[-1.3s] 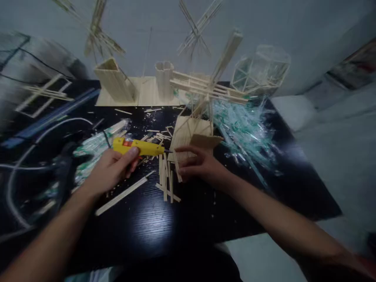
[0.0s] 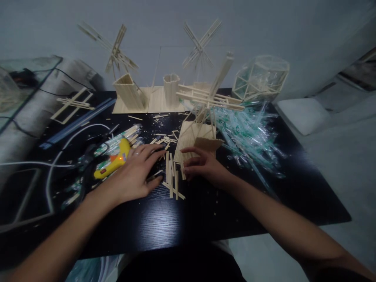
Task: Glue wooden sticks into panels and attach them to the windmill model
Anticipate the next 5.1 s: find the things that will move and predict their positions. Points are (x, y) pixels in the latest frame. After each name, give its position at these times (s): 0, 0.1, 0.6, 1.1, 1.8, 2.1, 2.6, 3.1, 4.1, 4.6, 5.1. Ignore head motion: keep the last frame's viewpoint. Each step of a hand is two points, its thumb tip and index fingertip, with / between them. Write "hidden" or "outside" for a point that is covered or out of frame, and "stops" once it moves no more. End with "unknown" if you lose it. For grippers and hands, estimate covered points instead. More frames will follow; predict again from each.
short wooden stick: (167, 167) (167, 167) (165, 162) (169, 165) (177, 166) (177, 166) (177, 166) (177, 166) (177, 170) stops
left hand: (159, 174)/(166, 153) (166, 175)/(173, 153) (164, 168)/(174, 160) (168, 179)/(170, 158) (174, 182)/(173, 155) (175, 183)/(173, 158) (175, 183)/(173, 157) (175, 183)/(174, 159) (173, 185)/(179, 157) (172, 185)/(178, 159) (173, 186)/(179, 161)

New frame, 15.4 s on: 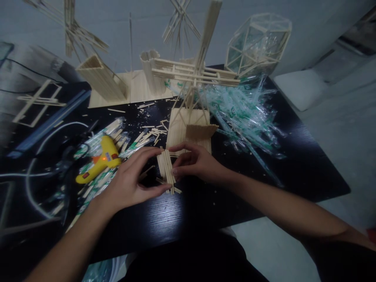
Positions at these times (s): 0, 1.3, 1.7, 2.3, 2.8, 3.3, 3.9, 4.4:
yellow hot glue gun: (103, 161) (103, 161) (103, 161) (103, 161) (104, 154) (104, 155) (123, 152) (130, 169)
small panel of glued wooden sticks: (169, 167) (159, 163) (160, 164) (165, 178) (172, 172) (171, 167) (173, 162) (175, 162)
left hand: (166, 184)/(163, 153) (146, 152)/(144, 159) (147, 152)/(145, 160) (162, 170)/(157, 177) (105, 153)/(104, 142) (104, 164)/(98, 153) (122, 156)/(133, 165) (128, 172)/(133, 184)
right hand: (173, 174)/(169, 154) (165, 184)/(170, 181) (165, 181)/(170, 182) (166, 178)/(169, 171) (170, 167)/(171, 155) (172, 165)/(172, 152) (176, 155)/(178, 152) (177, 155)/(178, 152)

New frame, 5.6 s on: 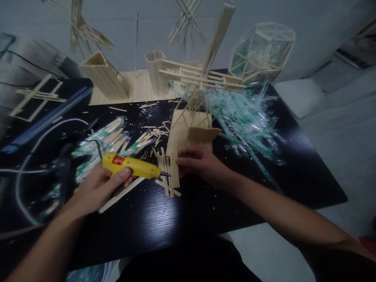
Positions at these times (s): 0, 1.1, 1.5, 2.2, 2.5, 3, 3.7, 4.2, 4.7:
yellow hot glue gun: (130, 168) (123, 161) (95, 146) (106, 162) (102, 169) stops
small panel of glued wooden sticks: (175, 171) (173, 179) (175, 180) (177, 165) (177, 163) (176, 166) (174, 173) stops
short wooden stick: (164, 161) (164, 161) (164, 161) (164, 161) (164, 161) (163, 167) (168, 174) stops
left hand: (129, 171)/(125, 187) (126, 162)/(121, 182) (105, 152)/(108, 150) (109, 168)/(106, 156) (167, 183)/(164, 155) (169, 187)/(162, 155) (172, 192)/(169, 157) (173, 192)/(170, 157) (170, 191)/(168, 160)
right hand: (176, 161)/(177, 158) (174, 170)/(173, 167) (175, 173)/(174, 168) (179, 157)/(180, 154) (180, 155)/(179, 153) (177, 158)/(179, 155) (173, 166)/(176, 161) stops

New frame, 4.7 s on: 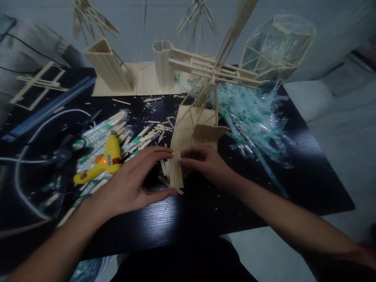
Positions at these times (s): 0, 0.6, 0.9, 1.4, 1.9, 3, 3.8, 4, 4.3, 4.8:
left hand: (173, 189)/(173, 157) (170, 188)/(173, 164) (170, 186)/(174, 165) (171, 187)/(174, 166) (172, 189)/(176, 157) (171, 185)/(177, 154) (172, 185)/(174, 151) (172, 185)/(170, 150) stops

